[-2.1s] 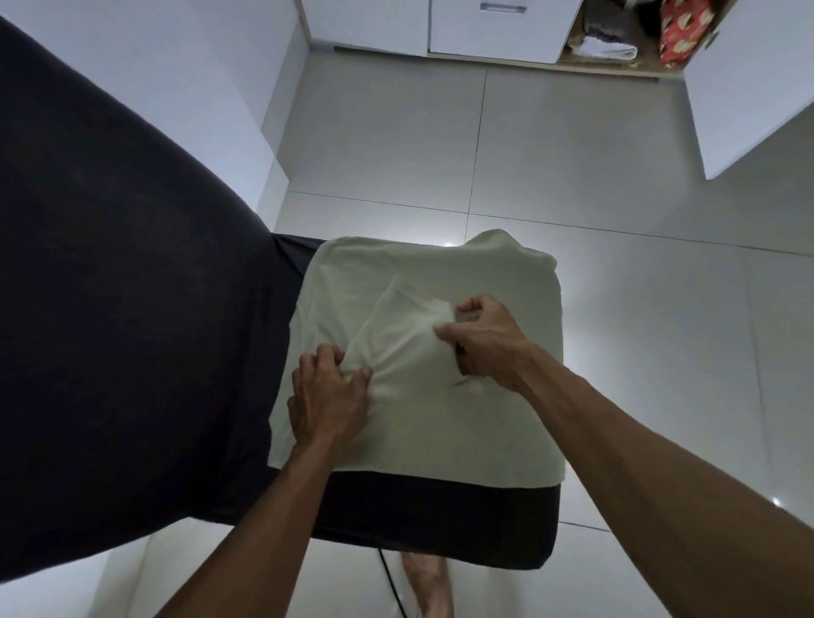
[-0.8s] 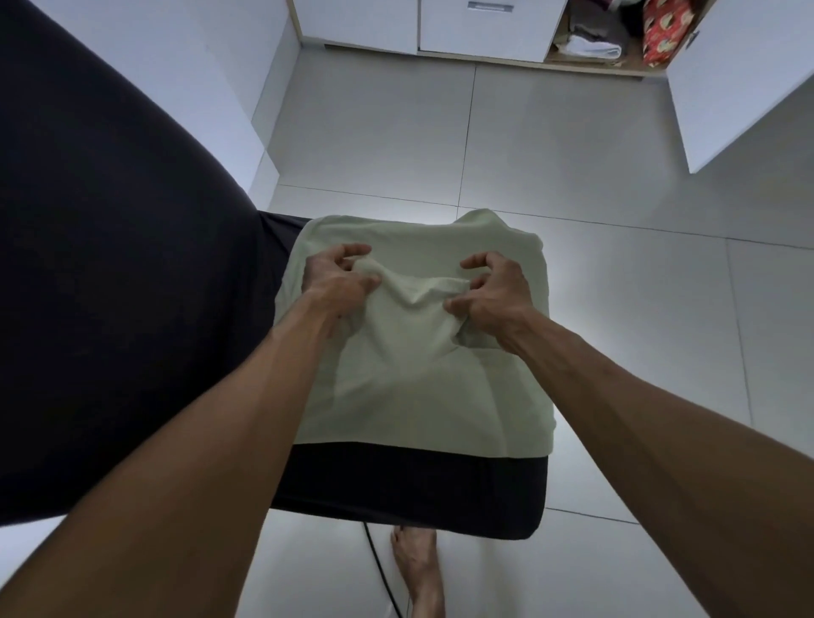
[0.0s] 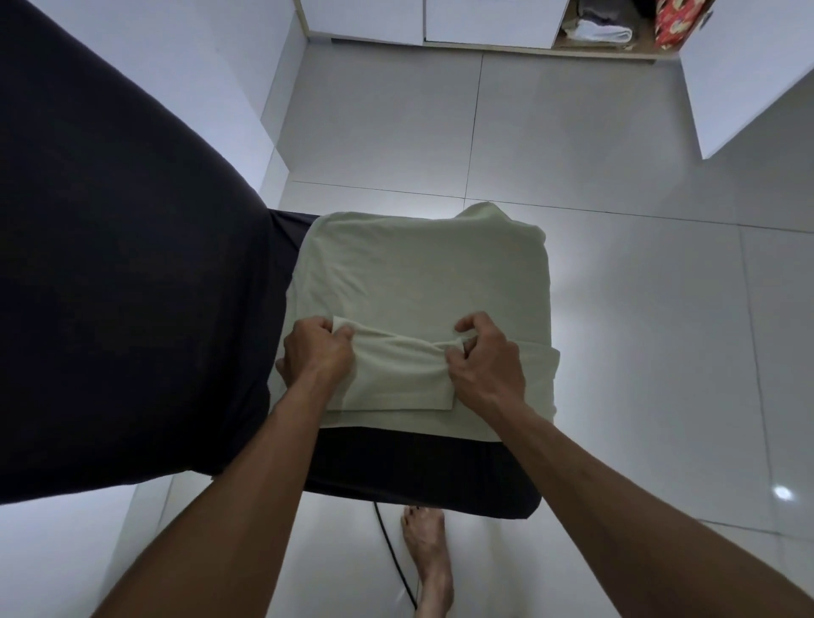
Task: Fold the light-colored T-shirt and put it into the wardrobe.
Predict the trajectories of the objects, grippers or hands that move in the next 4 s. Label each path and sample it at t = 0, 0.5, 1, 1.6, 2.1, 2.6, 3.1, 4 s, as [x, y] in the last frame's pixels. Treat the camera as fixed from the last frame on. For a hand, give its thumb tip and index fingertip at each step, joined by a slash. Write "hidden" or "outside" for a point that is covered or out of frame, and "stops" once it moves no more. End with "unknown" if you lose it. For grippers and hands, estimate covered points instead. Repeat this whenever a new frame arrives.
light green printed T-shirt: [417, 324] [417, 327] [427, 314] [467, 297] [460, 307] [439, 335] [451, 347] [424, 338]
left hand: [347, 323]/[343, 342] [412, 319]/[402, 293] [480, 223]/[454, 195] [526, 200]/[499, 197] [454, 207]/[448, 204] [419, 303]/[418, 298] [416, 342]/[420, 330] [353, 263]/[339, 280]
right hand: [452, 342]/[456, 326] [469, 319]/[467, 298] [499, 234]/[501, 206] [542, 228]/[546, 229] [609, 236]/[606, 234] [585, 347]/[576, 336] [589, 387]/[578, 360] [432, 347]/[424, 343]

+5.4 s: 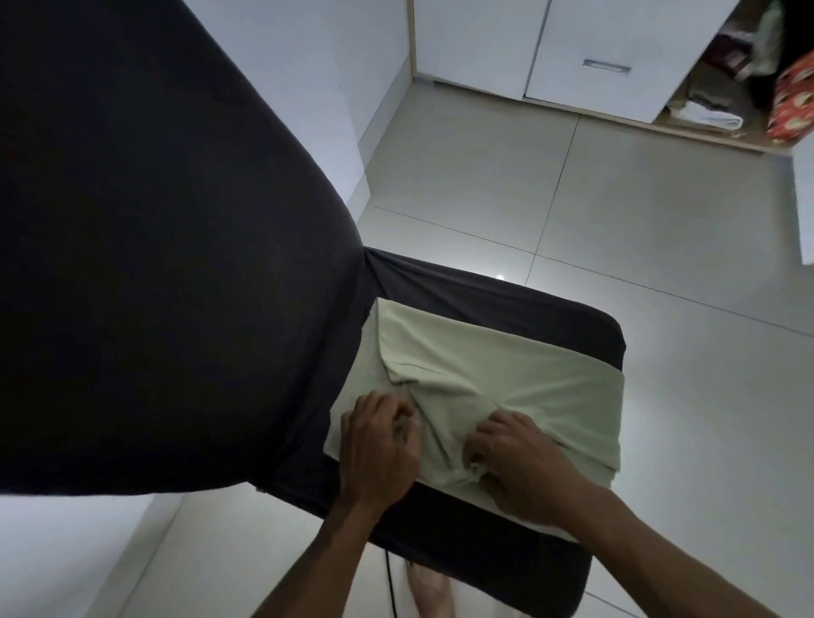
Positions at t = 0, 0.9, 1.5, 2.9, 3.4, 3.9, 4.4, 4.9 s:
light green printed T-shirt: [477, 408] [496, 423] [492, 417] [490, 410] [503, 394] [516, 416] [504, 420] [531, 425]
left hand: [416, 422]/[413, 420] [424, 378]/[416, 384] [426, 357]/[413, 383] [507, 399]/[474, 339] [578, 425]/[554, 463] [629, 436]/[617, 458] [624, 472]/[627, 481] [625, 483]/[596, 489]
right hand: [484, 480]/[471, 471] [485, 417]/[499, 419] [520, 348]/[527, 363] [578, 445]/[559, 430] [617, 399]/[599, 398] [647, 385]/[619, 385] [630, 422]/[594, 384] [633, 450]/[590, 416]

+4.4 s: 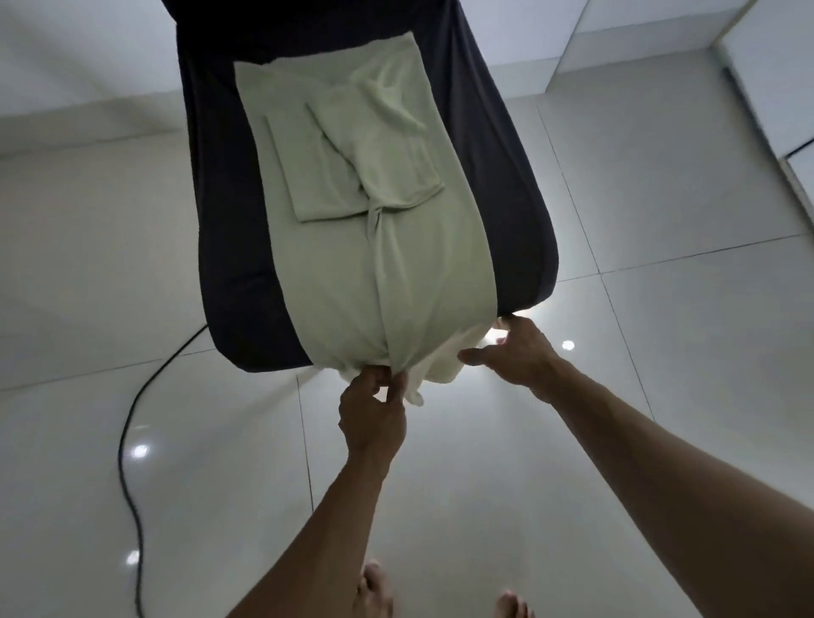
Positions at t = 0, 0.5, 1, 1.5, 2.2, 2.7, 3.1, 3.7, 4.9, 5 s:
light green printed T-shirt: [375, 223] [381, 235] [395, 298] [415, 360] [374, 169] [370, 191] [367, 176] [370, 197] [362, 186] [359, 177]
left hand: [405, 374]/[399, 380] [397, 383]/[375, 362] [433, 507]/[409, 483] outside [297, 102]/[293, 101] [317, 61]/[297, 95] [274, 49]/[268, 54] [280, 90]/[251, 107] [330, 277]/[277, 268] [364, 232]/[333, 234]
right hand: [459, 353]/[479, 316] [434, 375]/[445, 335] [471, 514]/[474, 480] outside/[541, 581] [443, 75]/[438, 92] [368, 64]/[384, 92] [387, 32]/[397, 62] [402, 60]/[419, 77] [452, 243]/[468, 252] [449, 236]/[462, 244]

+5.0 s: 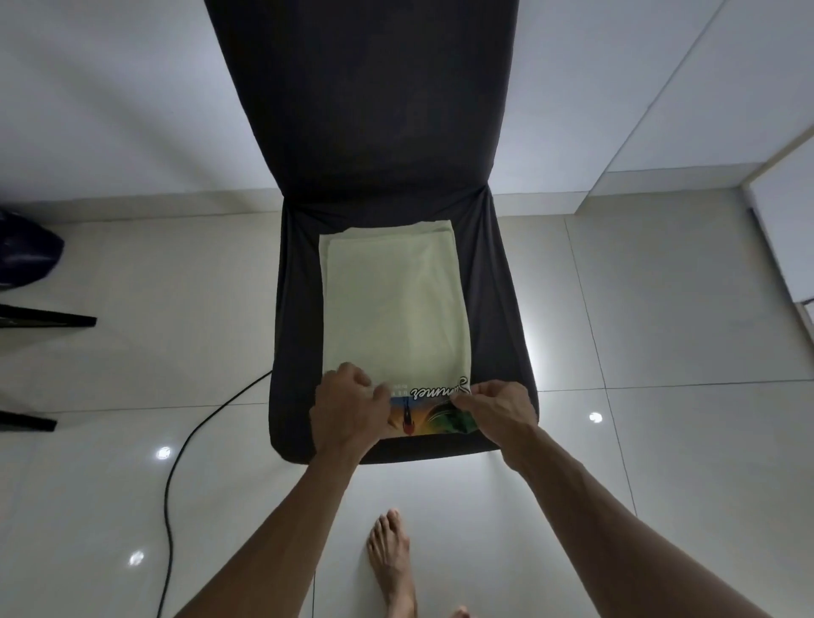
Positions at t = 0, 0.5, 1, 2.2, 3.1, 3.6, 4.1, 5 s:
light green printed T-shirt: [396, 326] [376, 315] [382, 325] [390, 287] [400, 335] [400, 335] [400, 335] [400, 324]
left hand: [390, 384]/[368, 380] [419, 322]/[405, 320] [353, 244]/[371, 267] [305, 257]/[319, 281] [390, 310]/[364, 285] [363, 256]/[330, 238] [348, 331]/[323, 341] [367, 284]/[369, 282]
right hand: [452, 393]/[462, 401] [389, 414]/[386, 394] [438, 343]/[420, 393] [447, 245]/[442, 264] [409, 308]/[428, 275] [424, 255]/[456, 231] [450, 317]/[474, 306] [436, 297]/[425, 297]

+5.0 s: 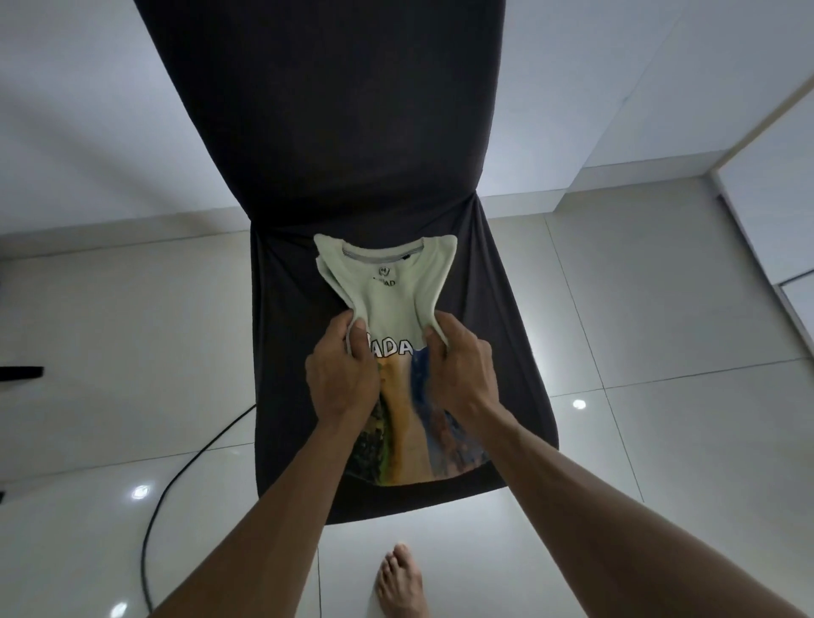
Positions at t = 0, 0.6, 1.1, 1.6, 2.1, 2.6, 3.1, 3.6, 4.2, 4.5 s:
light green printed T-shirt: [399, 359] outside hidden hidden hidden outside outside outside outside outside
left hand: [357, 317]/[358, 312] outside unknown
right hand: [438, 325]/[424, 325] outside unknown

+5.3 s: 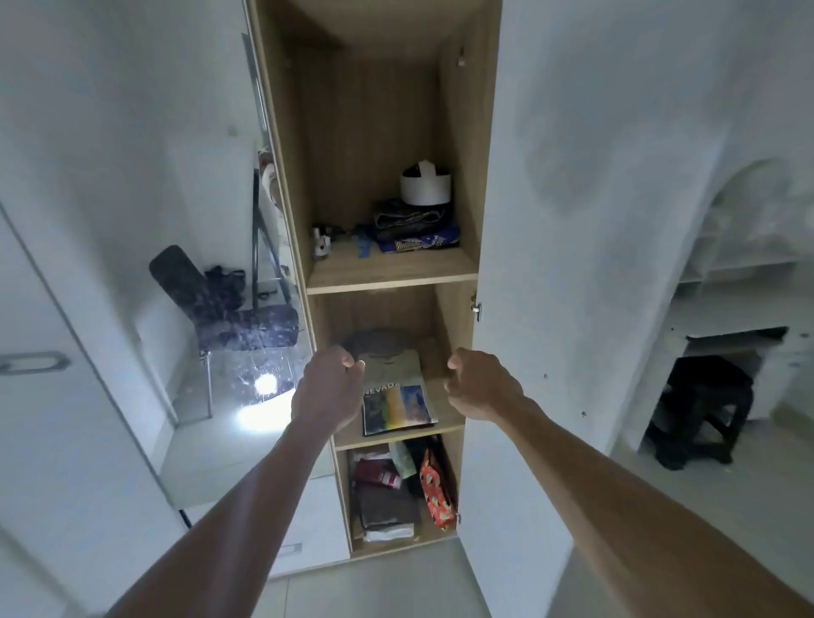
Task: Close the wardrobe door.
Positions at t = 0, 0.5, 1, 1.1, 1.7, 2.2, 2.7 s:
white wardrobe door: [585, 268] [585, 268] [619, 114] [613, 103] [466, 113] [401, 84] [401, 71]
left hand: [358, 359]/[352, 364] [522, 253]/[505, 226] [746, 181]/[675, 115] [746, 176]/[669, 106] [476, 160]/[460, 114] [334, 140]/[308, 36] [334, 74]/[295, 15]
right hand: [452, 385]/[450, 360] [666, 151]/[668, 90] outside outside [500, 13]/outside [377, 74]/[389, 17] [359, 35]/outside

